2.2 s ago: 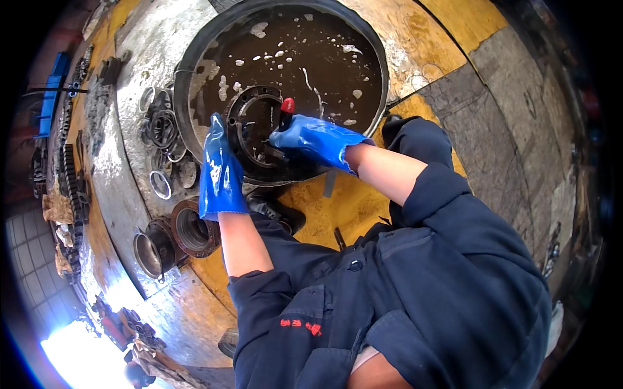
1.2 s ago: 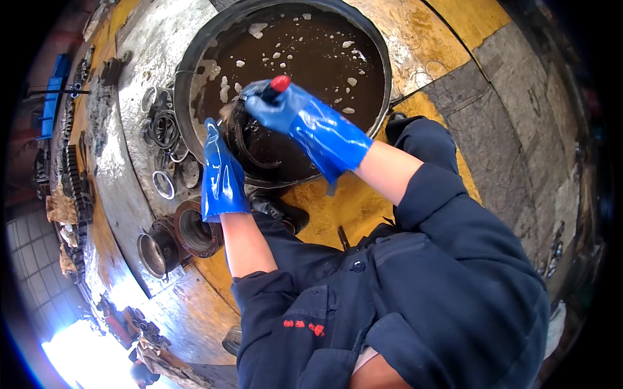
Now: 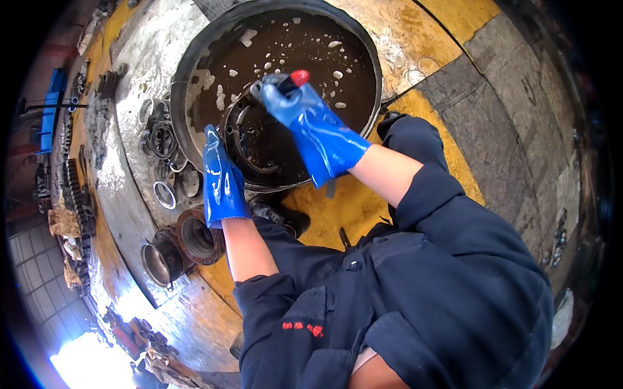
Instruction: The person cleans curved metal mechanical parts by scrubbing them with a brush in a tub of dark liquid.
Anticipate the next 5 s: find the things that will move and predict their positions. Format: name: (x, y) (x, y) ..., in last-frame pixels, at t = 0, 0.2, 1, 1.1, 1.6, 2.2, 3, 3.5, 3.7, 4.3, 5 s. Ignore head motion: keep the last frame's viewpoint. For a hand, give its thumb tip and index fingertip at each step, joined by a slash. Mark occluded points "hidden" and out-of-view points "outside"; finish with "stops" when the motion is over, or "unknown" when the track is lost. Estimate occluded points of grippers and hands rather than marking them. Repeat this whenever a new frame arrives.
paintbrush with red-tipped black handle: (276, 88) (277, 110) (294, 93) (289, 91) (301, 63) (258, 79) (253, 87) (289, 73) (275, 114) (270, 124) (283, 98)
curved dark metal flange with bolt holes: (235, 131) (226, 138) (238, 124) (233, 128) (247, 117) (234, 143) (234, 149) (233, 127) (226, 128) (229, 129) (232, 127)
left hand: (209, 127)/(226, 119) (201, 135)/(220, 126) (229, 120)/(233, 123) (239, 116)/(237, 122) (256, 134)/(252, 115) (247, 161)/(236, 138) (250, 157)/(238, 136) (244, 153)/(232, 133) (235, 148)/(225, 134) (241, 148)/(227, 131) (233, 135)/(220, 135)
right hand: (265, 86)/(258, 85) (270, 115)/(271, 116) (285, 93)/(288, 99) (281, 94)/(287, 96) (294, 59)/(295, 69) (255, 80)/(258, 88) (244, 90)/(255, 100) (280, 71)/(282, 79) (264, 112)/(265, 106) (267, 136)/(273, 131) (276, 114)/(271, 110)

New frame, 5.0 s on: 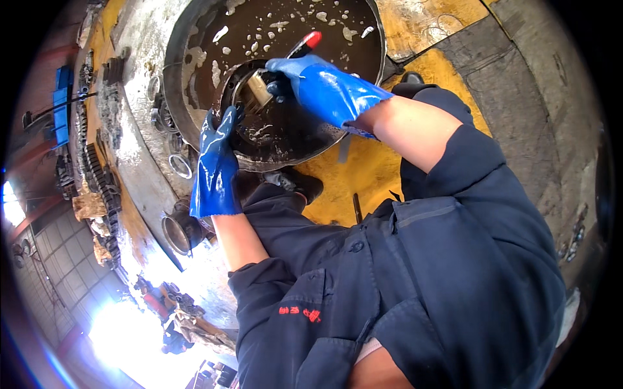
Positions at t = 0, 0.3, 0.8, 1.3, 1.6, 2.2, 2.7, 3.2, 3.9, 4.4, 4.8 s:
paintbrush with red-tipped black handle: (280, 66) (288, 26) (284, 20) (265, 47) (267, 68) (271, 96) (271, 53) (259, 58) (291, 54) (236, 124) (298, 143)
curved dark metal flange with bolt holes: (230, 99) (227, 92) (245, 116) (230, 97) (227, 108) (231, 116) (234, 100) (216, 120) (224, 106) (225, 110) (221, 119)
left hand: (229, 110)/(220, 107) (234, 97)/(228, 98) (238, 135)/(243, 112) (232, 135)/(228, 130) (225, 119)/(218, 94) (219, 114)/(243, 111) (256, 116)/(239, 99) (239, 140)/(227, 118) (233, 127)/(225, 109) (192, 118)/(224, 111) (194, 123)/(219, 112)
right hand: (273, 84)/(268, 79) (271, 28)/(282, 45) (276, 18)/(279, 33) (256, 47)/(262, 52) (260, 68)/(267, 69) (260, 103)/(267, 105) (255, 58)/(246, 72) (247, 60)/(255, 69) (278, 56)/(288, 65) (232, 137)/(231, 137) (296, 146)/(287, 143)

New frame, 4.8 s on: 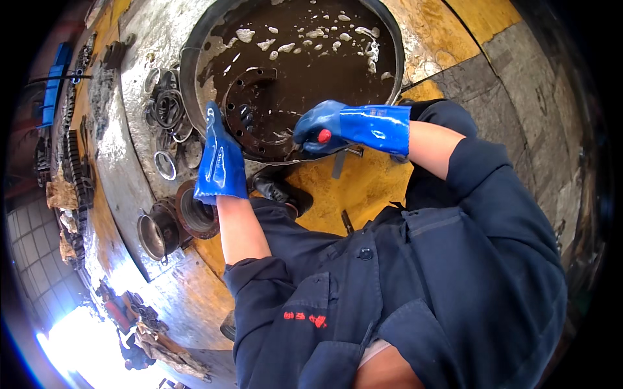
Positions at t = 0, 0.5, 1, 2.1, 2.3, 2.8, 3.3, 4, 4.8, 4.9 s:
paintbrush with red-tipped black handle: (311, 143) (273, 86) (303, 100) (272, 101) (287, 118) (279, 91) (264, 93) (302, 103) (310, 65) (315, 66)
left hand: (208, 105)/(233, 102) (219, 106)/(227, 98) (215, 105)/(227, 101) (218, 104)/(229, 99) (217, 103)/(230, 100) (220, 100)/(233, 98) (214, 102)/(227, 97) (207, 108)/(228, 106) (197, 113)/(219, 112) (201, 111)/(226, 107)
right hand: (310, 145)/(301, 141) (269, 85)/(251, 84) (296, 108)/(304, 109) (269, 120)/(265, 111) (277, 124)/(290, 134) (284, 94)/(267, 81) (254, 101)/(247, 90) (297, 109)/(299, 112) (302, 58)/(311, 67) (305, 63)/(314, 72)

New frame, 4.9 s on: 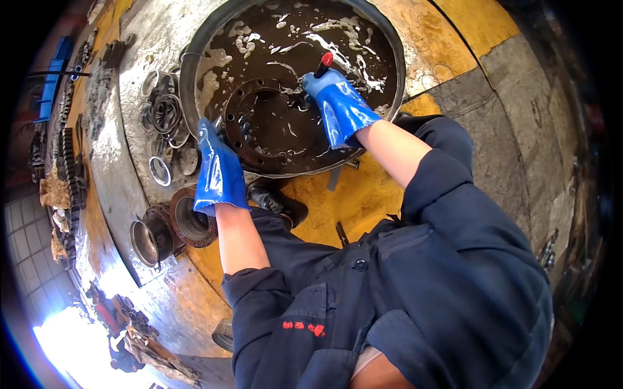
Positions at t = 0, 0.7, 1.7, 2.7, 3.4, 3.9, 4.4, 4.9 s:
paintbrush with red-tipped black handle: (315, 78) (258, 128) (289, 65) (287, 125) (313, 125) (321, 82) (320, 66) (300, 81)
curved dark metal flange with bolt holes: (233, 118) (230, 120) (233, 120) (243, 128) (260, 118) (275, 106) (279, 98) (261, 108)
left hand: (200, 119)/(225, 116) (201, 118)/(224, 111) (214, 114)/(227, 108) (223, 139)/(217, 114) (252, 110)/(260, 102) (267, 105)/(272, 104) (281, 90)/(274, 83) (259, 120)/(265, 113)
right hand: (306, 75)/(315, 84) (259, 128)/(262, 130) (282, 69)/(285, 73) (279, 133)/(274, 123) (299, 129)/(310, 130) (314, 80)/(319, 89) (308, 62)/(309, 61) (292, 75)/(296, 70)

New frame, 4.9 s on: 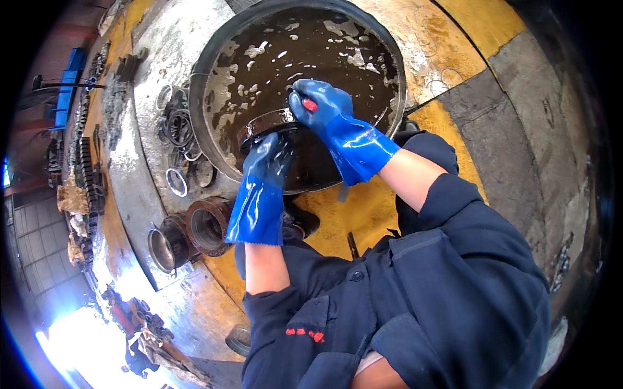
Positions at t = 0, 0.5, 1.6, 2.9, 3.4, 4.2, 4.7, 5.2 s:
paintbrush with red-tipped black handle: (302, 99) (298, 100) (327, 118) (296, 112) stops
curved dark metal flange with bolt holes: (267, 126) (270, 124) (285, 125) stops
left hand: (265, 138)/(271, 131) (263, 148)/(263, 114) (289, 145)/(284, 131) (312, 165)/(319, 150) (316, 166)/(319, 153) (312, 165)/(320, 145) stops
right hand: (294, 94)/(297, 89) (293, 99)/(297, 95) (331, 127)/(330, 125) (307, 128)/(296, 123) (303, 127)/(292, 122) (307, 126)/(297, 120) stops

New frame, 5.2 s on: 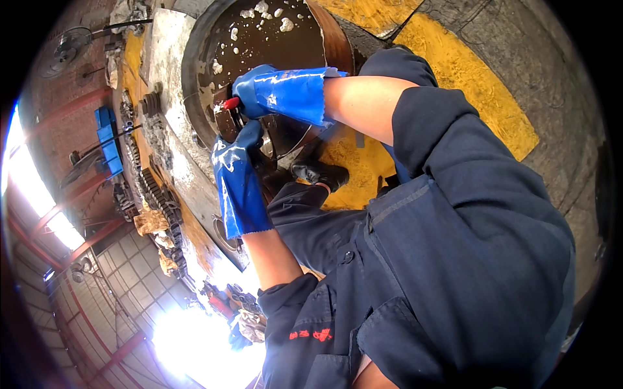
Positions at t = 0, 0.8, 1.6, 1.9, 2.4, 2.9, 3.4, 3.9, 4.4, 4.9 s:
left hand: (251, 145)/(253, 123) (251, 133)/(254, 124) (255, 130)/(250, 120) stops

